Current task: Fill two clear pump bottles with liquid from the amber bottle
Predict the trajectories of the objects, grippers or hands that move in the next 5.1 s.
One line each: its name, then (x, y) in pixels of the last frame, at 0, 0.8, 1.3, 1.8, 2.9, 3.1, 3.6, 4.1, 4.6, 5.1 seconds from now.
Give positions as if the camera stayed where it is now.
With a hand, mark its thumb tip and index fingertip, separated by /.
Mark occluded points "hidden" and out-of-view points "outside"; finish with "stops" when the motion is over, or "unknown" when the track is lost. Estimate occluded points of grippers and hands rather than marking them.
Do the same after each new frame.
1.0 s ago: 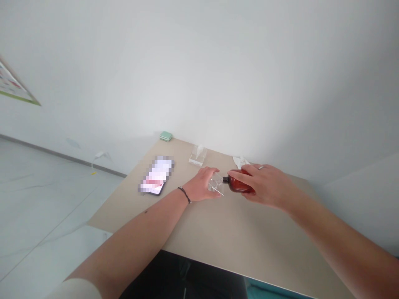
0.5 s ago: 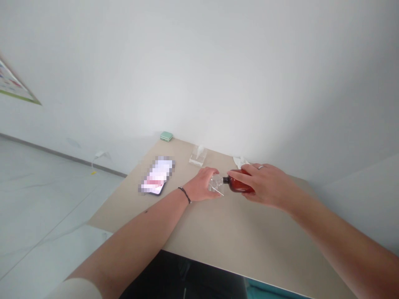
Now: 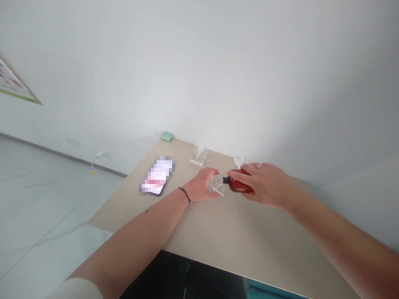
amber bottle: (240, 181) (238, 179) (236, 179) (235, 179) (230, 176) (227, 175) (222, 173) (220, 174) (217, 173) (217, 173)
left hand: (221, 197)/(220, 175) (220, 197)/(220, 175) (220, 197)/(219, 175) (219, 196)/(219, 174) (216, 196)/(215, 174) (215, 196)/(213, 173) stops
right hand: (246, 188)/(230, 174) (244, 185)/(227, 173) (242, 185)/(228, 174) (241, 184)/(227, 174) (236, 181)/(221, 172) (232, 179)/(217, 172) (229, 178)/(213, 171) (228, 178)/(211, 171) (226, 177)/(209, 172) (224, 176)/(208, 173)

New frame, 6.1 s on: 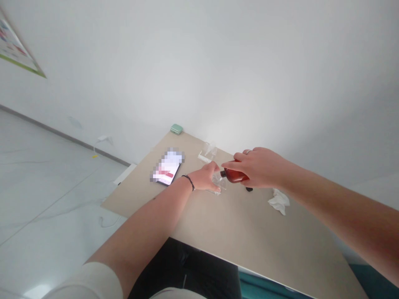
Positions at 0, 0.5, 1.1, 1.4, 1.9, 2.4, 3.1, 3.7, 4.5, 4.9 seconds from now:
amber bottle: (236, 173) (254, 183) (241, 163) stops
clear square bottle: (219, 182) (220, 183) (222, 186) (222, 186) (222, 187) (227, 189) (225, 188) (233, 198) (231, 210) (222, 207)
crumpled white tissue: (279, 201) (279, 201) (279, 201) (279, 201) (279, 201) (279, 201) (276, 196) (247, 193) (255, 202) (250, 197)
left hand: (221, 193)/(219, 171) (222, 194)/(220, 172) (224, 197)/(224, 172) (224, 197)/(224, 172) (224, 198)/(223, 174) (229, 200)/(227, 176) (223, 202)/(224, 171) (236, 204)/(234, 182) (239, 195)/(237, 199) (234, 188)/(233, 192)
right hand: (241, 178)/(224, 168) (250, 184)/(260, 163) (238, 164)/(250, 156) (233, 166)/(245, 157) (274, 185)/(270, 181) (258, 181)/(255, 181) (279, 197)/(277, 196) (245, 188)/(239, 187) (259, 207)/(251, 207) (256, 211)/(251, 212)

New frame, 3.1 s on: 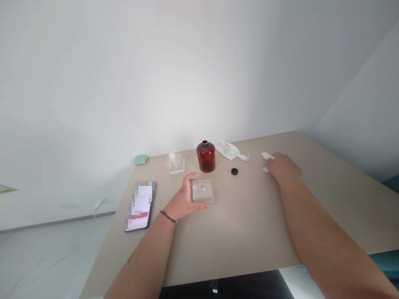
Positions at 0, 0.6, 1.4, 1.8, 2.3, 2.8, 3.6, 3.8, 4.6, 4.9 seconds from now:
clear square bottle: (203, 191) (208, 200) (202, 220) (200, 218) (195, 208) (188, 205) (203, 186) stops
crumpled white tissue: (267, 160) (216, 187) (209, 204) (203, 200) (203, 189) (207, 183) (272, 163) stops
white pump head with tube: (244, 157) (244, 157) (244, 157) (244, 157) (244, 157) (244, 157) (244, 157) (242, 157) (232, 162) (229, 169)
left hand: (207, 207)/(194, 174) (209, 207)/(205, 181) (198, 200)/(211, 199) (200, 191)/(209, 192) (189, 187)/(199, 185) (179, 185)/(200, 182) (206, 195)/(198, 176) stops
right hand: (270, 159)/(270, 158) (215, 182)/(208, 184) (213, 207)/(209, 211) (211, 215)/(208, 219) (214, 210)/(203, 211) (219, 191)/(208, 194) (244, 156)/(244, 149) (241, 159)/(244, 155) (230, 166)/(227, 158) (227, 174)/(224, 168)

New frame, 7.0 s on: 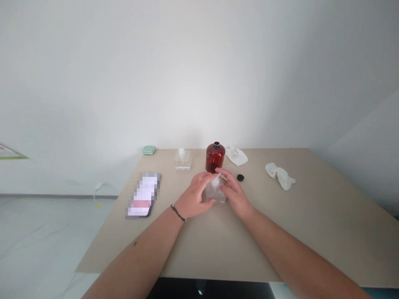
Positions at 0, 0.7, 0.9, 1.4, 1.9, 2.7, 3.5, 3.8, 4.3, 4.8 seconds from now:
right hand: (218, 185)/(216, 171) (213, 184)/(209, 178) (211, 185)/(210, 174) (213, 184)/(210, 174) (213, 185)/(208, 177) (213, 184)/(208, 178) (213, 184)/(208, 177) (214, 184)/(208, 177) (213, 185)/(209, 175) (219, 179)/(212, 176)

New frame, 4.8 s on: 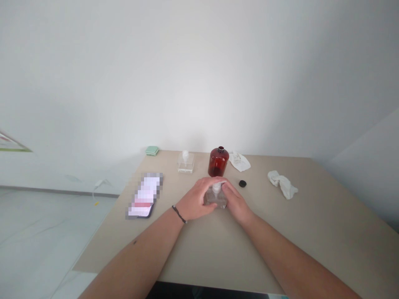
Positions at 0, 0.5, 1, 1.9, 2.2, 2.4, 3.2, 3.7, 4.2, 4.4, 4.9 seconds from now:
left hand: (214, 204)/(223, 179) (216, 206)/(222, 182) (216, 207)/(225, 179) (210, 205)/(217, 181) (212, 207)/(218, 183) (212, 208)/(218, 182) (212, 207)/(219, 182) (212, 207)/(219, 182) (213, 206)/(219, 181) (213, 206)/(219, 181) (213, 205)/(214, 178)
right hand: (222, 184)/(214, 180) (219, 181)/(216, 183) (218, 180)/(222, 189) (213, 191)/(211, 184) (212, 193)/(213, 186) (213, 192)/(212, 185) (215, 192)/(212, 186) (213, 192)/(213, 186) stops

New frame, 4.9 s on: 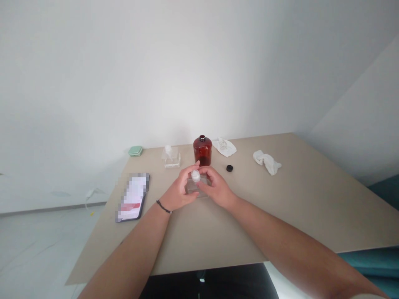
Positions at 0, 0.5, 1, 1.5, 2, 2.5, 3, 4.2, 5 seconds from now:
right hand: (196, 182)/(197, 175) (196, 181)/(198, 177) (196, 182)/(197, 176) (196, 181)/(197, 175) (197, 181)/(198, 176) (197, 181)/(198, 175) (201, 179)/(205, 175) (197, 181)/(198, 175) (196, 181)/(198, 176)

